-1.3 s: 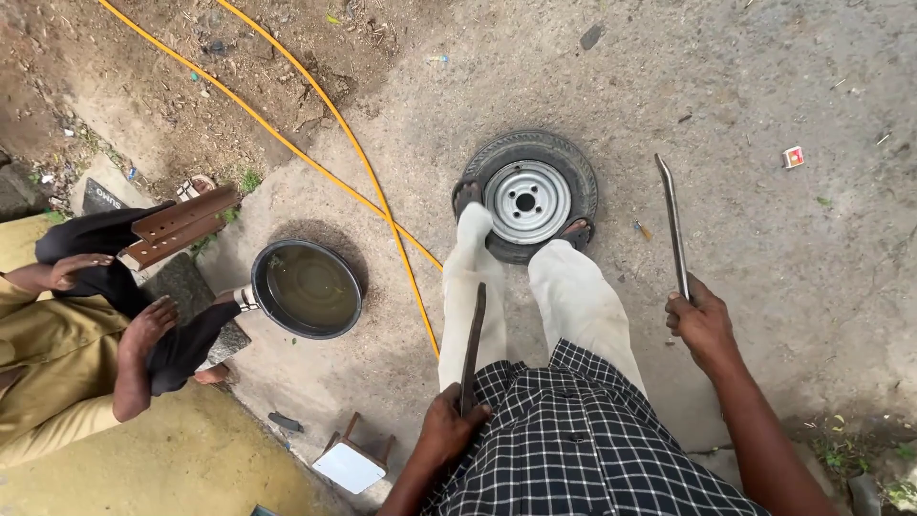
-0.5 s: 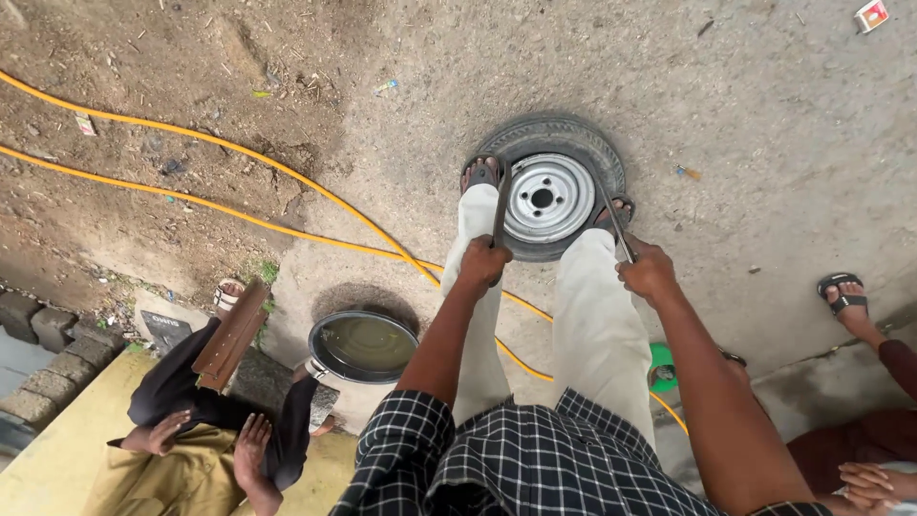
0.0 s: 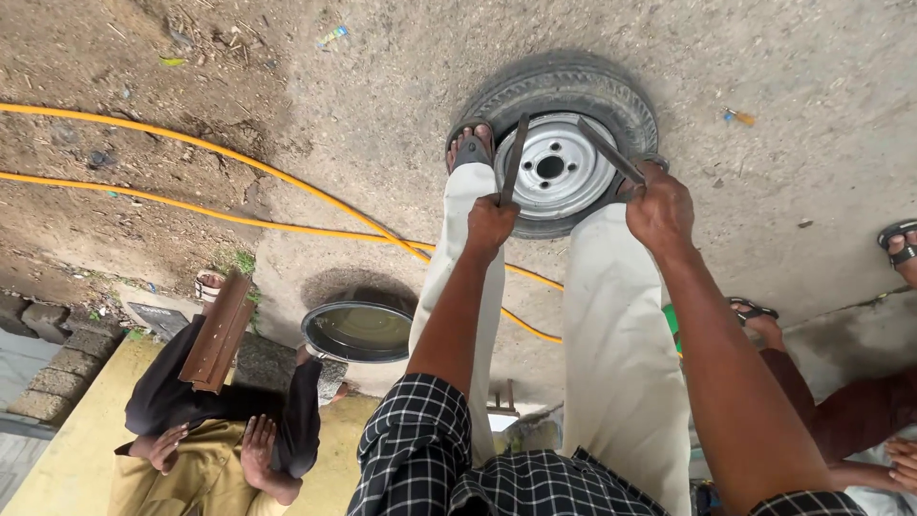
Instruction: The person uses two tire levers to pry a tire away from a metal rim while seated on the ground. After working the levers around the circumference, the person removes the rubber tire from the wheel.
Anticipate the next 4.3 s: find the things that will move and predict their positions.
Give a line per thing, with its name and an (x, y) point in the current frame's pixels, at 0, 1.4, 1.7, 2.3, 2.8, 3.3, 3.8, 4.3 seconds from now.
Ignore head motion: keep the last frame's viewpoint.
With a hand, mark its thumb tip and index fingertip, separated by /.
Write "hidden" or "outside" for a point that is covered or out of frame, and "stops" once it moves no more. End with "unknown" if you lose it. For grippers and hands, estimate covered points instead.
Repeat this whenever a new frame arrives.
dark flat tire lever: (512, 169) (492, 156) (505, 149) (506, 136) (515, 152) (521, 131) (519, 150) (519, 157)
shiny curved tire lever: (613, 156) (605, 151) (604, 150) (595, 140) (598, 140) (600, 127) (594, 142) (615, 154)
left hand: (513, 206)/(509, 208) (483, 177)/(491, 158) (503, 167)/(496, 159) (502, 136)/(496, 145) (520, 144)/(518, 156) (534, 144)/(530, 148) (528, 152)/(537, 162) (535, 179)/(531, 183)
right hand: (640, 189)/(633, 173) (618, 184)/(624, 159) (615, 182)/(623, 157) (611, 176)/(614, 152) (614, 167)/(618, 143) (622, 166)/(626, 144) (615, 174)/(616, 151) (645, 178)/(628, 155)

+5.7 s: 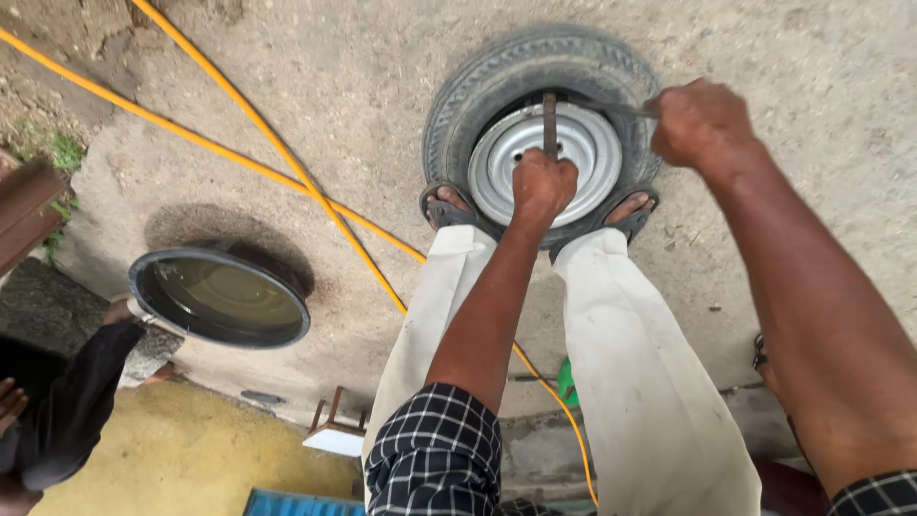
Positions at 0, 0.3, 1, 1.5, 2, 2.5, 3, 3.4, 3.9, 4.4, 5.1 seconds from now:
dark flat tire lever: (550, 140) (547, 131) (547, 127) (543, 122) (540, 127) (545, 123) (552, 119) (545, 137) (539, 133) (558, 148) (541, 127)
shiny curved tire lever: (619, 109) (626, 84) (630, 111) (622, 88) (617, 88) (632, 115) (623, 112) (603, 128) (617, 115) (618, 155) (595, 135)
left hand: (565, 158)/(551, 163) (560, 152)/(549, 160) (557, 143)/(548, 156) (554, 149)/(541, 152) (553, 149)/(540, 158) (546, 166)/(541, 168) (561, 140)/(550, 147) (550, 189)/(542, 182) (542, 180)/(532, 177) (551, 180)/(545, 172) (537, 187)/(523, 165)
right hand: (673, 123)/(659, 112) (685, 90)/(666, 80) (651, 129)/(669, 140) (661, 94)/(672, 89) (658, 97)/(676, 109) (646, 139)/(664, 136) (639, 138)/(648, 141) (625, 181)/(635, 179) (635, 141)/(657, 148) (624, 194)/(638, 198) (599, 201)/(607, 205)

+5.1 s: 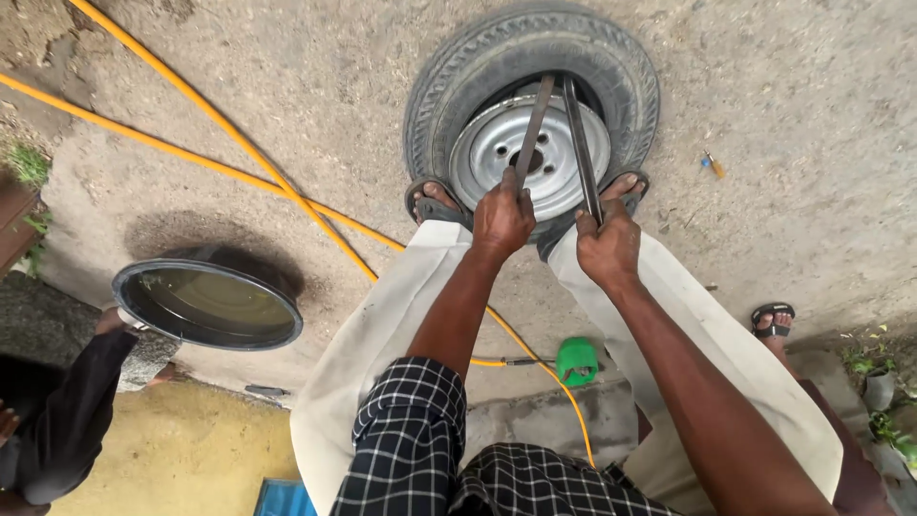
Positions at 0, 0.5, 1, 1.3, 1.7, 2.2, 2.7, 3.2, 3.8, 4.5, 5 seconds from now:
dark flat tire lever: (530, 139) (539, 131) (527, 147) (506, 173) (525, 180) (544, 181) (503, 156) (479, 155) (458, 167) stops
shiny curved tire lever: (582, 151) (590, 149) (588, 189) (636, 196) (648, 183) (682, 177) (656, 144) (675, 146) (666, 123) (673, 122) (657, 125)
left hand: (524, 199)/(512, 176) (525, 178)/(517, 152) (514, 202)/(496, 169) (500, 227)/(487, 219) (520, 218)/(500, 204) (541, 221)/(521, 206) (498, 197)/(481, 187) (459, 171)/(447, 179) (529, 266)/(512, 246) (670, 159)/(671, 178) (675, 95)/(651, 129)
right hand: (584, 215)/(593, 218) (586, 197)/(601, 188) (572, 259)/(578, 256) (643, 266)/(663, 230) (666, 240)/(679, 207) (707, 229)/(715, 197) (698, 197)/(698, 162) (714, 199)/(718, 158) (712, 145)/(715, 120) (743, 128)/(769, 116) (734, 121)/(758, 117)

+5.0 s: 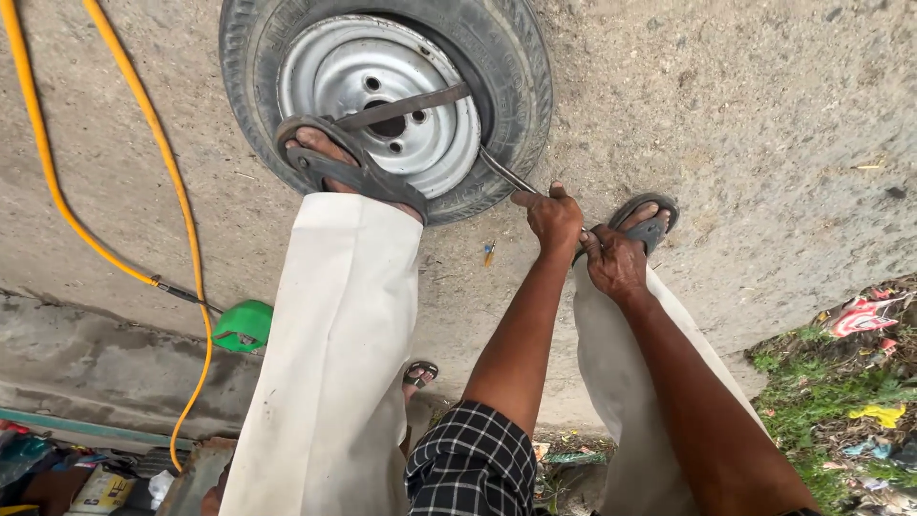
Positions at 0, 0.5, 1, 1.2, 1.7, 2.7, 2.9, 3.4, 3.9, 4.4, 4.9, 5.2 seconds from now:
shiny curved tire lever: (533, 192) (521, 206) (503, 224) (473, 219) (495, 229) (535, 209) (538, 209) (522, 201) (494, 203) (453, 190) (501, 224) (499, 224)
left hand: (560, 181)/(523, 190) (546, 199)/(521, 201) (527, 218)/(523, 224) (492, 206)/(493, 214) (506, 228)/(495, 224) (555, 200)/(532, 207) (557, 199)/(536, 206) (542, 195)/(506, 200) (517, 177)/(520, 182) (463, 204)/(461, 198) (515, 224)/(494, 223) (511, 219)/(493, 225)
right hand: (584, 232)/(591, 237) (552, 252)/(551, 265) (512, 268)/(495, 284) (470, 251)/(450, 266) (484, 283)/(477, 282) (582, 250)/(583, 259) (583, 247)/(586, 257) (569, 231)/(567, 242) (489, 230)/(465, 247) (427, 256)/(422, 259) (531, 267)/(524, 274) (534, 258)/(532, 274)

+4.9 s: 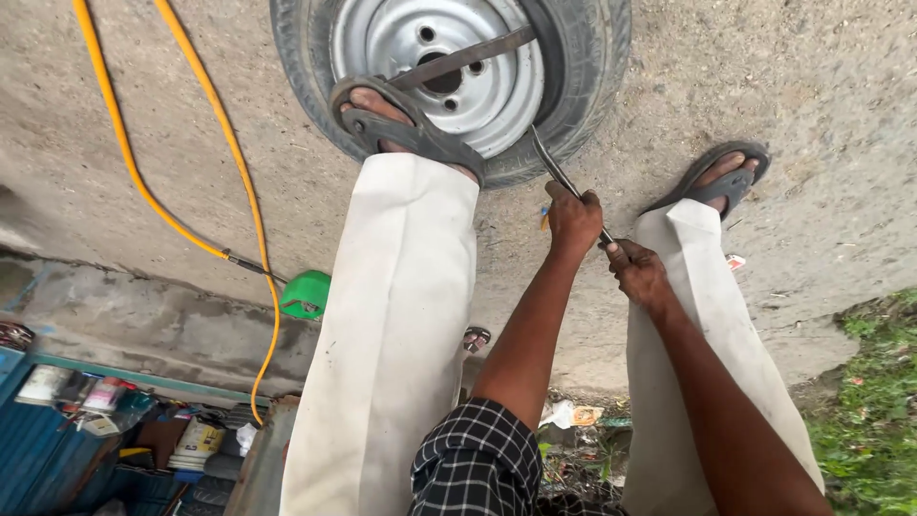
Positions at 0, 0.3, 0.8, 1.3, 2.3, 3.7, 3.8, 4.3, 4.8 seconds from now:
shiny curved tire lever: (573, 193) (571, 193) (554, 202) (533, 223) (529, 242) (533, 260) (520, 260) (472, 177) (531, 227)
left hand: (590, 194)/(564, 192) (586, 187)/(564, 194) (569, 197)/(540, 181) (554, 209)/(546, 198) (544, 243)/(535, 232) (541, 231)/(532, 229) (532, 240)/(529, 238) (501, 181)/(494, 184) (490, 194)/(483, 184)
right hand: (608, 243)/(599, 250) (612, 233)/(609, 250) (567, 240)/(557, 260) (546, 265)/(522, 286) (521, 291)/(505, 292) (556, 284)/(528, 314) (534, 286)/(512, 310) (422, 190)/(404, 196) (523, 302)/(522, 292)

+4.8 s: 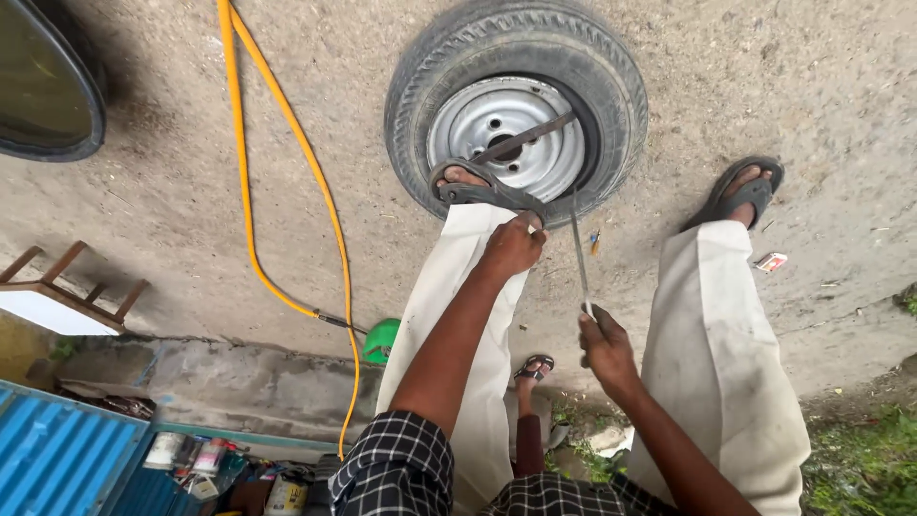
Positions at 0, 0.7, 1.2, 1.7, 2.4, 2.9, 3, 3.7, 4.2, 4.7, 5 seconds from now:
shiny curved tire lever: (580, 258) (625, 303) (636, 311) (582, 291) (557, 252) (555, 289) (545, 287) (522, 247) (533, 187) (544, 279) (544, 258)
left hand: (543, 237)/(536, 230) (457, 382)/(444, 366) (425, 429)/(408, 410) (529, 295)/(512, 286) (565, 260)/(551, 258) (561, 266)/(547, 257) (557, 270)/(550, 263) (540, 238)/(531, 249) (527, 203)/(521, 194) (552, 280)/(532, 271) (561, 260)/(538, 259)
right hand: (583, 319)/(580, 313) (644, 343)/(641, 350) (665, 364)/(662, 354) (597, 330)/(595, 334) (579, 292)/(572, 296) (569, 308)/(547, 321) (553, 309)/(539, 320) (529, 255)/(516, 270) (498, 217)/(483, 223) (553, 324)/(539, 326) (561, 297)/(549, 311)

